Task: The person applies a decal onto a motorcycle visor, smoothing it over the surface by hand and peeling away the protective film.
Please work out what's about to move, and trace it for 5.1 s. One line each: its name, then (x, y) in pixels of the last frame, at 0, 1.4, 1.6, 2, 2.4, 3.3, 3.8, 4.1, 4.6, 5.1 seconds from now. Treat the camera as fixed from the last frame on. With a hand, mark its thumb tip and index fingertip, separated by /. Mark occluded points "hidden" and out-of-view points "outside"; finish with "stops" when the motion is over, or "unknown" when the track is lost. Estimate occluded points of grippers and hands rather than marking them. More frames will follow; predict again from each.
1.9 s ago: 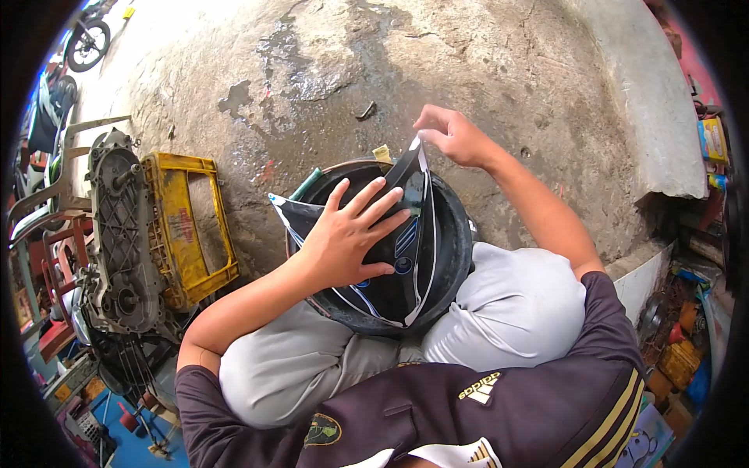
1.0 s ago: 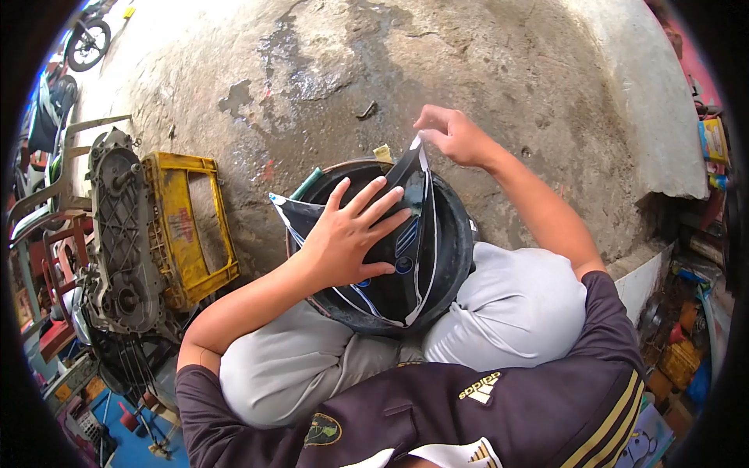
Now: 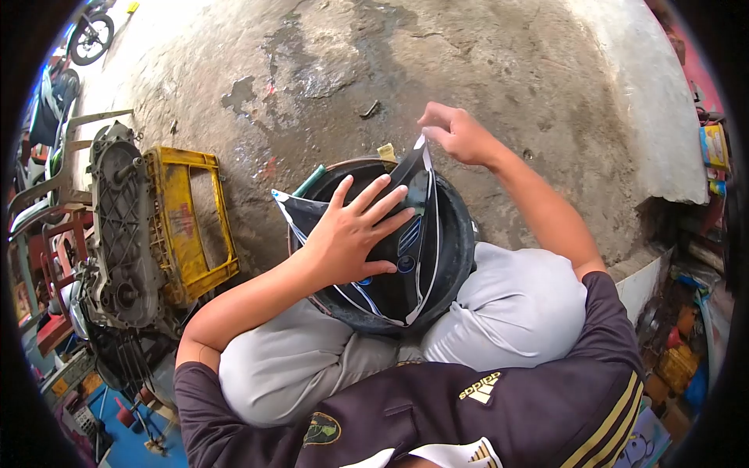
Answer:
black motorcycle visor with blue and white decals: (383, 240) (383, 239) (383, 239) (383, 240) (383, 240) (382, 239) (385, 260) (385, 271) (378, 268) (377, 268)
small dark flat scraper piece: hidden hidden hidden hidden hidden hidden (487, 131) (563, 145) (548, 255) (457, 295)
right hand: (425, 131)/(425, 127) (425, 134)/(424, 132) (424, 133)/(424, 131) (424, 135)/(424, 132) (425, 135)/(426, 132) (432, 133)/(428, 129) (482, 136)/(479, 128) (554, 157)/(552, 141) (543, 272)/(545, 243) (467, 304)/(466, 287)

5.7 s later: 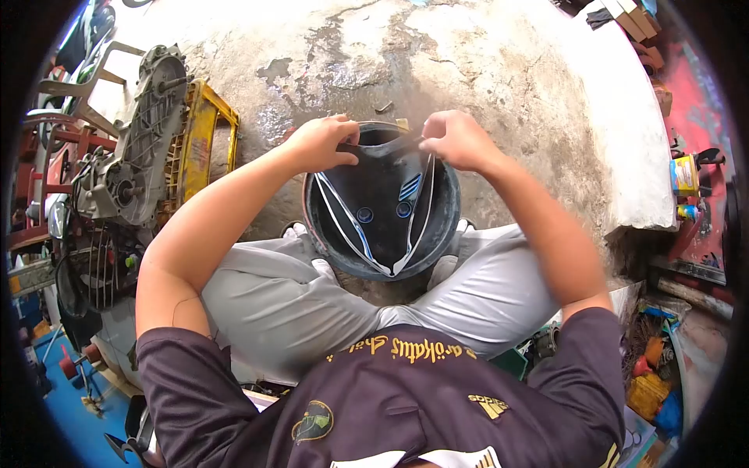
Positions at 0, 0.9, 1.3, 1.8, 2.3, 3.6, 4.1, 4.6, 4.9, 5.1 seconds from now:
small dark flat scraper piece: hidden hidden hidden hidden hidden (462, 184) (414, 211) hidden hidden hidden
left hand: (351, 162)/(349, 143) (353, 161)/(350, 141) (353, 161)/(350, 140) (341, 170)/(352, 140) (336, 181)/(354, 142) (365, 143)/(358, 136) (358, 170)/(363, 151) (330, 192)/(362, 167) (340, 189)/(360, 147) (341, 186)/(361, 142)
right hand: (427, 147)/(431, 141) (411, 150)/(414, 144) (398, 168)/(400, 162) (392, 164)/(392, 160) (384, 174)/(388, 171) (469, 190)/(475, 186) (421, 212)/(421, 208) (402, 204)/(401, 199) (395, 166)/(395, 166) (385, 187)/(383, 186)

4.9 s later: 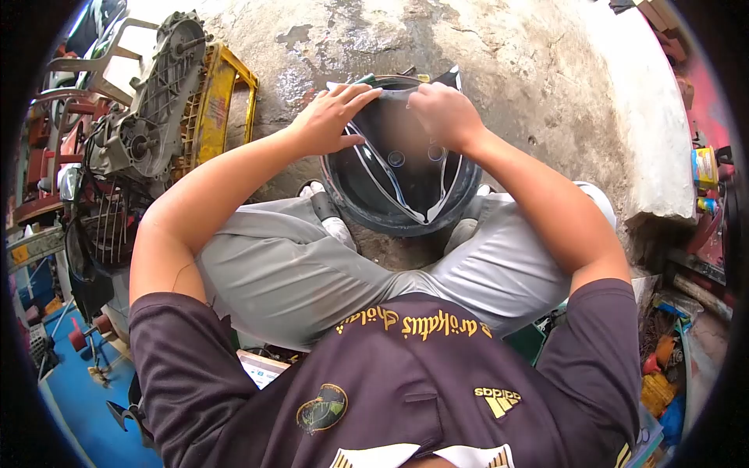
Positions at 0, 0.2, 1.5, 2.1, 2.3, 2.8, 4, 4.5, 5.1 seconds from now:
left hand: (360, 137)/(381, 94) (360, 134)/(382, 90) (352, 137)/(381, 101) (348, 127)/(369, 93) (346, 125)/(368, 93) (345, 122)/(367, 93) (359, 121)/(368, 91) (360, 115)/(359, 88) (358, 116)/(359, 86)
right hand: (417, 115)/(417, 115) (406, 136)/(404, 135) (407, 149)/(406, 146) (396, 141)/(396, 137) (386, 134)/(387, 129) (387, 140)/(387, 135) (443, 101)/(450, 99) (446, 103)/(451, 103) (460, 100)/(460, 97)

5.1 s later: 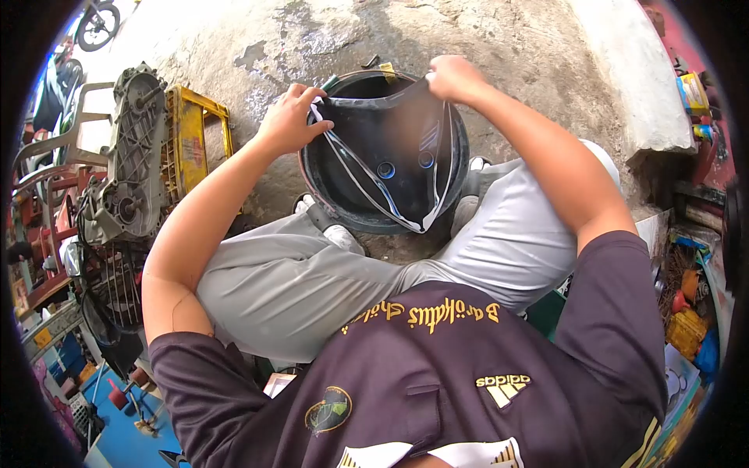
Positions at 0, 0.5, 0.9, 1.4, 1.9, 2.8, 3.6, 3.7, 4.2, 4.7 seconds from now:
left hand: (328, 124)/(322, 94) (328, 125)/(323, 94) (328, 125)/(323, 94) (324, 123)/(305, 94) (318, 130)/(304, 96) (298, 128)/(309, 94) (307, 150)/(309, 98) (307, 150)/(309, 98) (303, 149)/(306, 94) (300, 149)/(304, 92)
right hand: (427, 81)/(427, 77) (433, 75)/(437, 75) (416, 76)/(422, 75) (399, 87)/(406, 84) (356, 96)/(367, 92) (355, 96)/(369, 95) (325, 98)/(337, 99) (314, 96)/(326, 97) (365, 98)/(377, 95) (339, 110)/(349, 115)

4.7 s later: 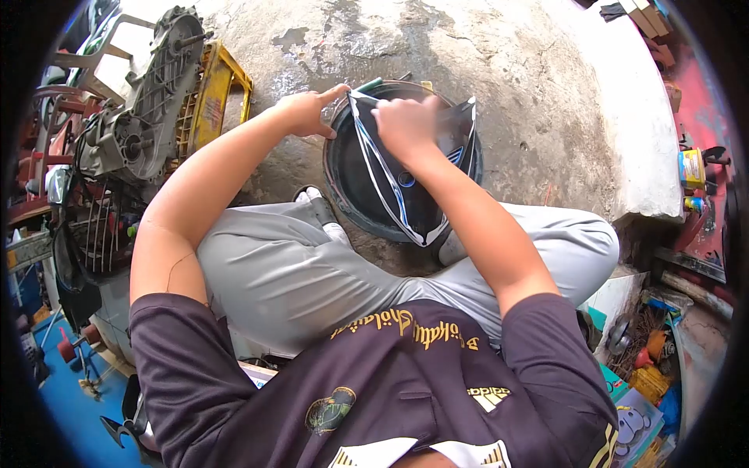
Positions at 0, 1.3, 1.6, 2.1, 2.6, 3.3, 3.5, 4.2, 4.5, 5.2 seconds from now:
left hand: (327, 137)/(346, 85) (385, 128)/(377, 78) (382, 133)/(375, 78) (373, 134)/(372, 84) (347, 139)/(367, 96) (335, 144)/(361, 109) (334, 145)/(361, 111) (335, 143)/(361, 114) (334, 145)/(361, 113) (330, 153)/(362, 118)
right hand: (379, 111)/(386, 118) (458, 117)/(462, 128) (462, 120)/(464, 129) (454, 117)/(460, 127) (427, 140)/(433, 141) (413, 150)/(413, 150) (406, 155)/(405, 156) (375, 147)/(377, 146) (380, 169)/(382, 168) (395, 203)/(399, 201)

